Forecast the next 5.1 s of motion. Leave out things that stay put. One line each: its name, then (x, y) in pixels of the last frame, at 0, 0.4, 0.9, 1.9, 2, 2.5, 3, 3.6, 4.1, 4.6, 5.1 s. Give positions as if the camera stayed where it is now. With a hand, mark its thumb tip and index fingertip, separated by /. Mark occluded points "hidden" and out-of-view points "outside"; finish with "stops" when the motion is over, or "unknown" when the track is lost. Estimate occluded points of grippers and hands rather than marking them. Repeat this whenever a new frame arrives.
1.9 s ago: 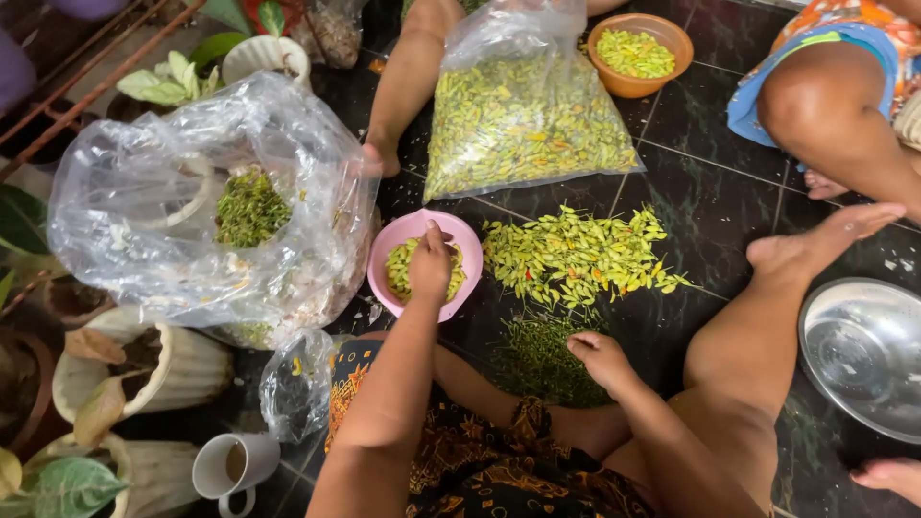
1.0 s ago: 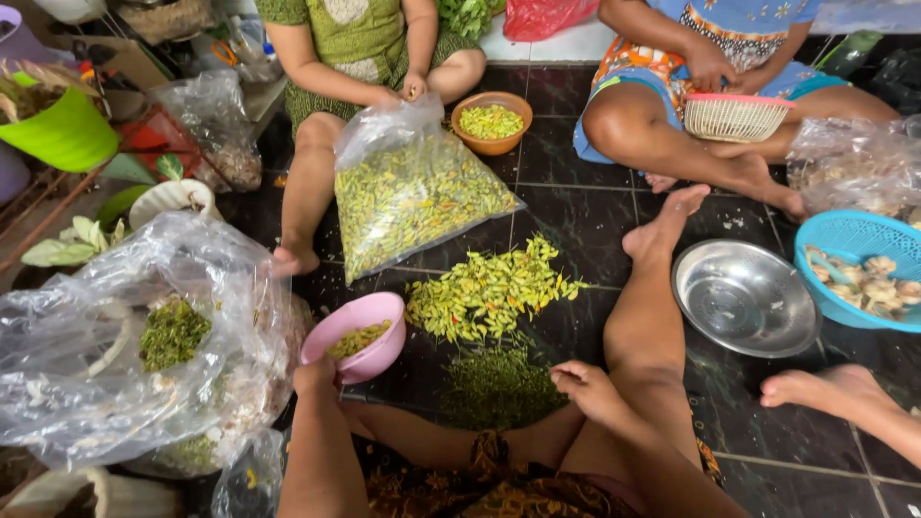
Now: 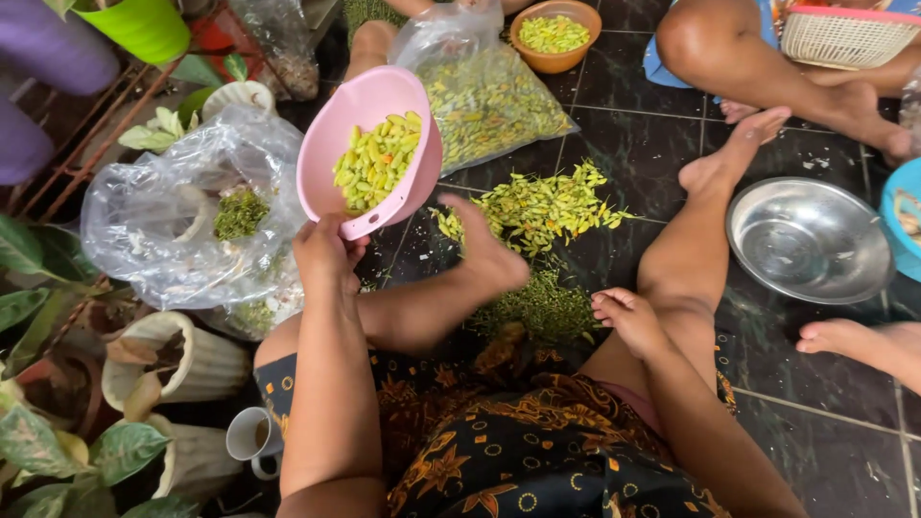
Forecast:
pink plastic bowl: (368, 152) (356, 158) (321, 131) (428, 198) (423, 194) (427, 178) stops
bunch of green chili stems: (540, 307) (540, 307) (540, 307) (540, 307) (540, 307) (540, 307) (540, 307) (540, 307) (539, 285) (528, 268) (543, 254)
left hand: (336, 217)/(337, 221) (328, 220)/(328, 223) (304, 199)/(303, 201) (422, 237)/(400, 239) (419, 233)/(397, 236) (522, 315)/(514, 300) (531, 312)/(522, 342) (514, 296)/(511, 296) (505, 268)/(471, 250) (505, 251)/(488, 233) (507, 228)/(504, 211)
right hand: (596, 297)/(592, 296) (577, 308)/(577, 305) (571, 323)/(571, 322) (468, 344)/(472, 336) (467, 348)/(466, 342) (572, 306)/(580, 301) (574, 268)/(579, 263) (579, 284)/(586, 286) (550, 244)/(569, 227) (512, 245)/(524, 223) (525, 230)/(524, 218)

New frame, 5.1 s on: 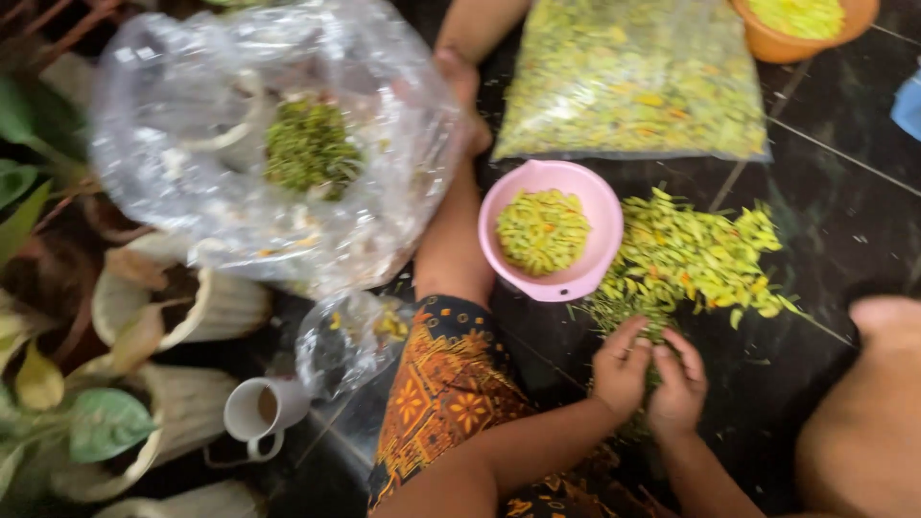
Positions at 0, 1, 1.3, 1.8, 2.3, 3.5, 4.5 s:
bunch of green chili stems: (646, 353) (273, 112) hidden hidden hidden hidden hidden
small bunch of green chili stems: hidden (609, 381) (609, 381) (609, 381) (616, 375) (615, 378) (598, 339)
left hand: (643, 348)/(647, 322) (138, 36)/(224, 45) (245, 30)/(232, 49) (603, 329)/(596, 329) (636, 454)/(600, 449) (621, 425)/(602, 387) (597, 359)/(583, 326)
right hand: (661, 355)/(664, 334) (284, 35)/(260, 32) (331, 108)/(323, 79) (626, 316)/(630, 302) (620, 347)/(619, 338) (580, 318)/(586, 291) (593, 385)/(610, 313)

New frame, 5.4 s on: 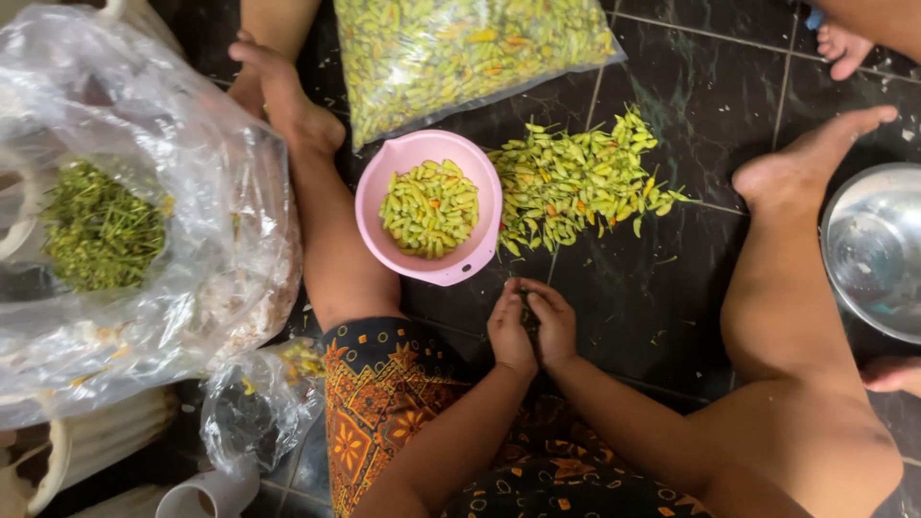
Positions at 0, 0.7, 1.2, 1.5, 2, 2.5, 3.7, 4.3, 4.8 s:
small bunch of green chili stems: (530, 314) (117, 250) outside hidden hidden hidden hidden hidden hidden
left hand: (526, 292)/(514, 266) (81, 282)/outside outside outside (400, 305)/(410, 275) (374, 267)/(411, 241) (360, 269)/(396, 244) (360, 272)/(391, 252) (419, 283)/(434, 287)
right hand: (531, 297)/(525, 285) (149, 234)/(111, 195) outside outside (507, 320)/(508, 279) (514, 367)/(504, 307) (558, 246)/(578, 259) outside/(5, 165) outside

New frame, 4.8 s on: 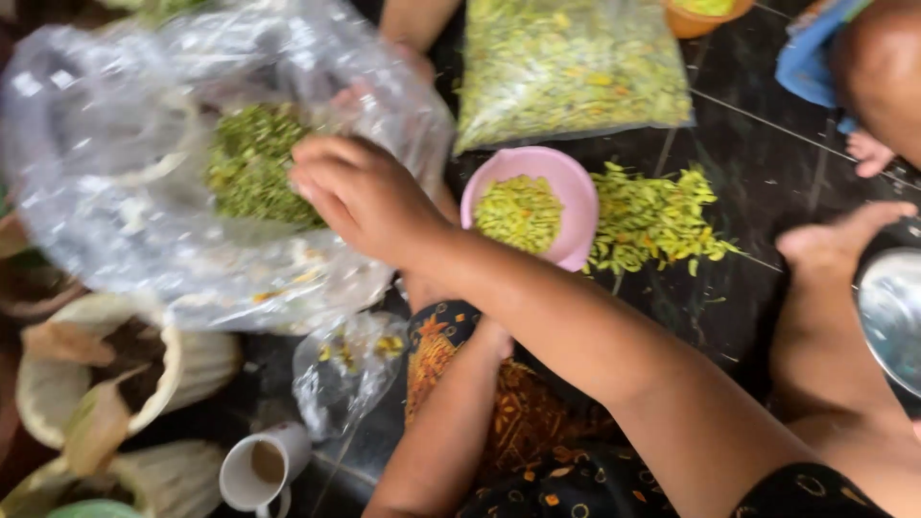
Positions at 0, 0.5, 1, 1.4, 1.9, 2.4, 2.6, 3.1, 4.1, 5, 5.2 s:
pink plastic bowl: (528, 211) (541, 230) (553, 166) (555, 202) (540, 192) (531, 224) stops
pile of green chilies: (655, 217) (655, 217) (683, 240) (684, 242) (689, 245) (678, 247) (666, 267) (656, 257) stops
left hand: (526, 286)/(528, 295) (529, 278)/(524, 278) (539, 234)/(538, 236) (549, 252)/(538, 250) (544, 242)/(536, 242) (538, 265)/(529, 264) (548, 263)/(531, 260) (575, 300)/(577, 301) (621, 420)/(611, 423) (620, 379)/(617, 382) (588, 365)/(588, 362)
right hand: (305, 187)/(295, 181) (669, 231)/(666, 221) (551, 239)/(549, 196) (587, 243)/(590, 231) (584, 272)/(584, 249) (617, 310)/(625, 306) (633, 218)/(626, 209) (594, 248)/(589, 244) (626, 340)/(653, 329) (639, 397)/(636, 389) (627, 362)/(620, 357)

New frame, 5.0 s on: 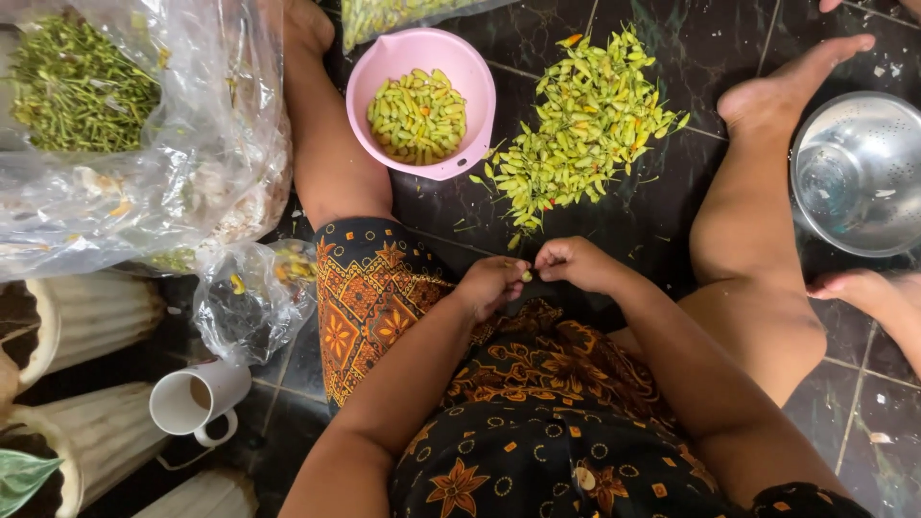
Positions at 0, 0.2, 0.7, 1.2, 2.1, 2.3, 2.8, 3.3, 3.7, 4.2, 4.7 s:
left hand: (524, 263)/(526, 267) (493, 254)/(498, 251) (485, 242)/(500, 256) (513, 251)/(510, 255) (496, 248)/(502, 244) (502, 250)/(504, 251) (518, 251)/(517, 251) (508, 176)/(485, 139) (537, 255)/(531, 257) (455, 151)/(434, 115) (599, 365)/(600, 337)
right hand: (544, 278)/(540, 271) (530, 245)/(524, 241) (523, 239)/(521, 238) (529, 251)/(533, 240) (530, 238)/(530, 233) (529, 246)/(528, 235) (525, 241)/(522, 244) (531, 215)/(527, 212) (541, 242)/(538, 236) (576, 311)/(599, 313) (726, 283)/(731, 306)

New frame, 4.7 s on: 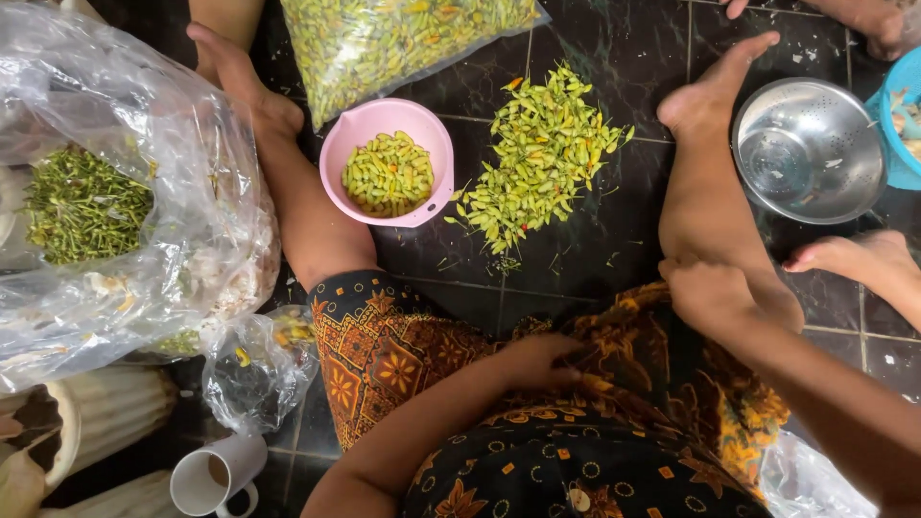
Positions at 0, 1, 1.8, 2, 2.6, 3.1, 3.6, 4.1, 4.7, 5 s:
left hand: (581, 374)/(581, 347) (500, 269)/(491, 268) (483, 273)/(491, 269) (487, 269)/(491, 274) (487, 276)/(489, 276) (510, 283)/(502, 278) (504, 286)/(505, 282) (507, 283)/(497, 279) (472, 269)/(480, 278) (500, 282)/(493, 281)
right hand: (681, 273)/(689, 294) (508, 267)/(505, 259) (512, 242)/(515, 233) (508, 242)/(512, 239) (519, 261)/(527, 259) (505, 280)/(508, 277) (515, 257)/(511, 250) (502, 272)/(502, 272) (500, 261)/(504, 262) (497, 275)/(497, 276)

